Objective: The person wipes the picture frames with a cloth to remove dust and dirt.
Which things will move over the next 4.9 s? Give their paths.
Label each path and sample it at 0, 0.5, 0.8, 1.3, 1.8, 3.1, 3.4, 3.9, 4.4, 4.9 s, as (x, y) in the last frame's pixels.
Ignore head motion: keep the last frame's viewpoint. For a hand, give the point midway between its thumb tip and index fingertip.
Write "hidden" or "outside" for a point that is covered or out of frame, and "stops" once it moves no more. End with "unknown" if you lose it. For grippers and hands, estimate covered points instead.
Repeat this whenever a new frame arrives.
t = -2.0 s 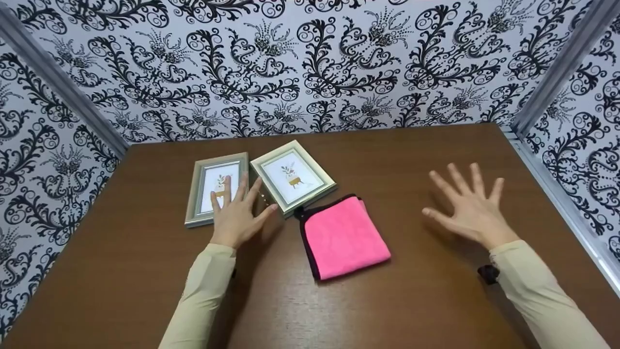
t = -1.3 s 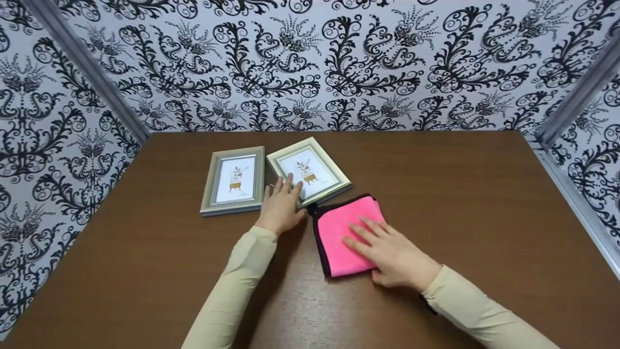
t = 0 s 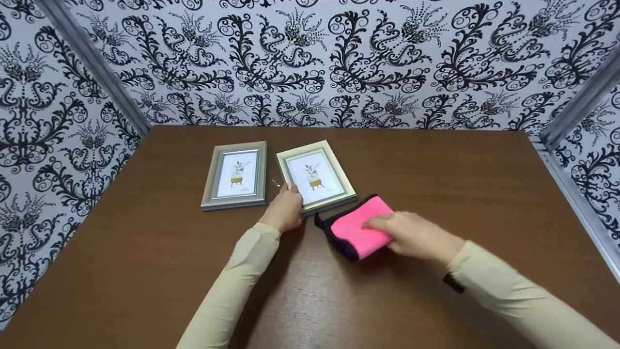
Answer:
pink cloth with black trim: (361, 228) (408, 193) (422, 174) (406, 147) (390, 185) (379, 181) (394, 183) (351, 182) (373, 181) (400, 196)
cream-gold picture frame: (316, 177) (334, 192) (353, 207) (377, 235) stops
left hand: (298, 216) (314, 227) (326, 247) (346, 272) (343, 260) (340, 266) stops
right hand: (376, 235) (422, 194) (436, 175) (420, 157) (390, 200) (381, 194) (391, 196) (350, 196) (373, 192) (393, 215)

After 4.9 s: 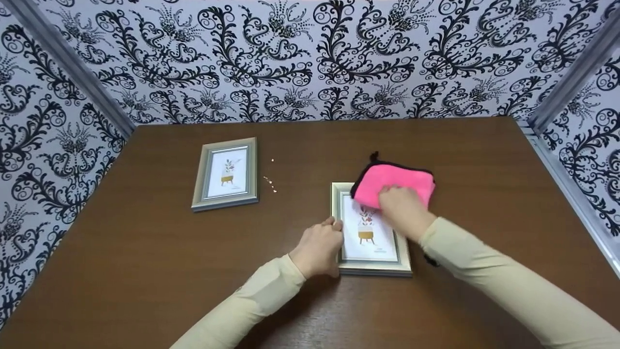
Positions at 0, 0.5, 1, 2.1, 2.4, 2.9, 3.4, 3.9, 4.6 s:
pink cloth with black trim: (393, 187) (345, 188) (369, 190) (346, 188) (369, 189) (397, 182) (394, 202) (400, 244) (391, 190)
right hand: (387, 206) (340, 204) (367, 203) (346, 201) (372, 200) (398, 196) (400, 218) (413, 261) (401, 202)

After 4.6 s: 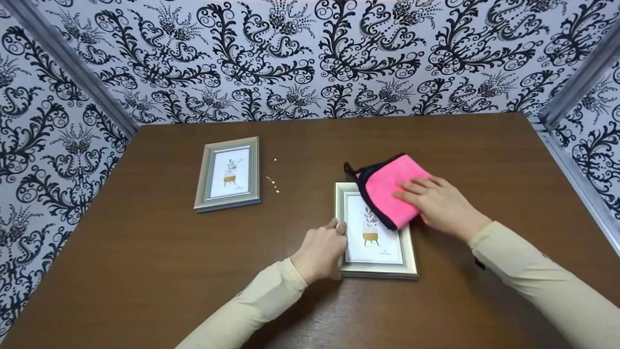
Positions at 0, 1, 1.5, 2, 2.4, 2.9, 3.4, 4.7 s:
pink cloth with black trim: (396, 190) (408, 249) (403, 196) (411, 191) (415, 226) (417, 235) (407, 184) (402, 195)
right hand: (407, 202) (421, 269) (413, 211) (406, 197) (411, 236) (413, 238) (404, 186) (391, 210)

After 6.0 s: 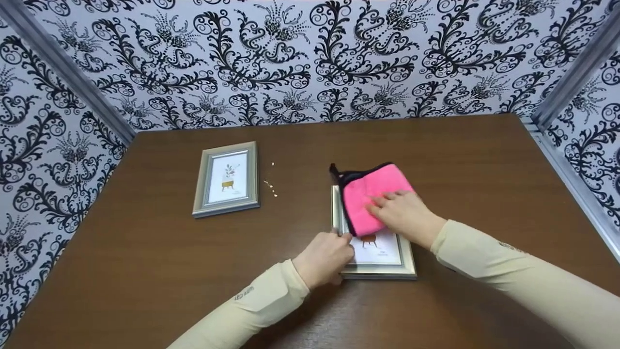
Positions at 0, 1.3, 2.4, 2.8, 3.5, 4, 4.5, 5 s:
pink cloth with black trim: (377, 199) (355, 204) (353, 210) (360, 215) (397, 230) (395, 230) (351, 240) (387, 239)
left hand: (341, 271) (342, 272) (341, 271) (341, 274) (344, 213) (341, 191) stops
right hand: (379, 214) (358, 224) (355, 230) (370, 240) (401, 252) (396, 249) (357, 258) (391, 263)

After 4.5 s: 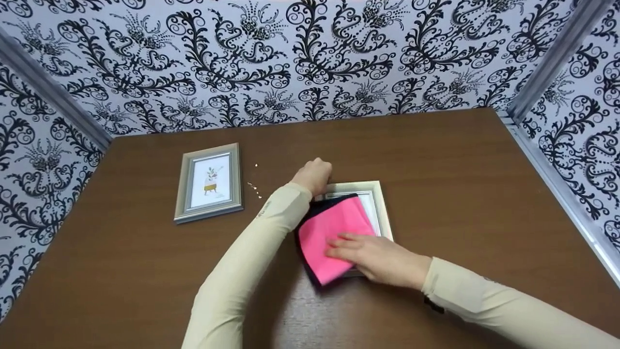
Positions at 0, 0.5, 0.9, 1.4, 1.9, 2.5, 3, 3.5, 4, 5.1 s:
pink cloth with black trim: (336, 238) (372, 236) (380, 244) (339, 250) (378, 253) (335, 259) (363, 265) (393, 262) (332, 265) (356, 254)
right hand: (342, 257) (375, 260) (379, 270) (346, 273) (385, 276) (348, 280) (374, 287) (397, 287) (338, 291) (353, 277)

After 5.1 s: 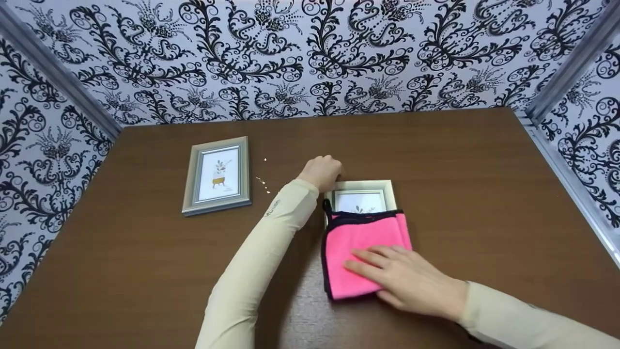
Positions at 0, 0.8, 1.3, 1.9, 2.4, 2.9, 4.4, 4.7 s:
pink cloth with black trim: (366, 254) (356, 227) (356, 252) (352, 223) (338, 222) (332, 256) (350, 225) (337, 191)
left hand: (336, 183) (337, 183) (338, 185) (339, 183) (339, 182) (338, 184) (321, 192) (313, 235)
right hand: (362, 277) (343, 245) (345, 269) (336, 240) (324, 241) (323, 286) (347, 240) (342, 196)

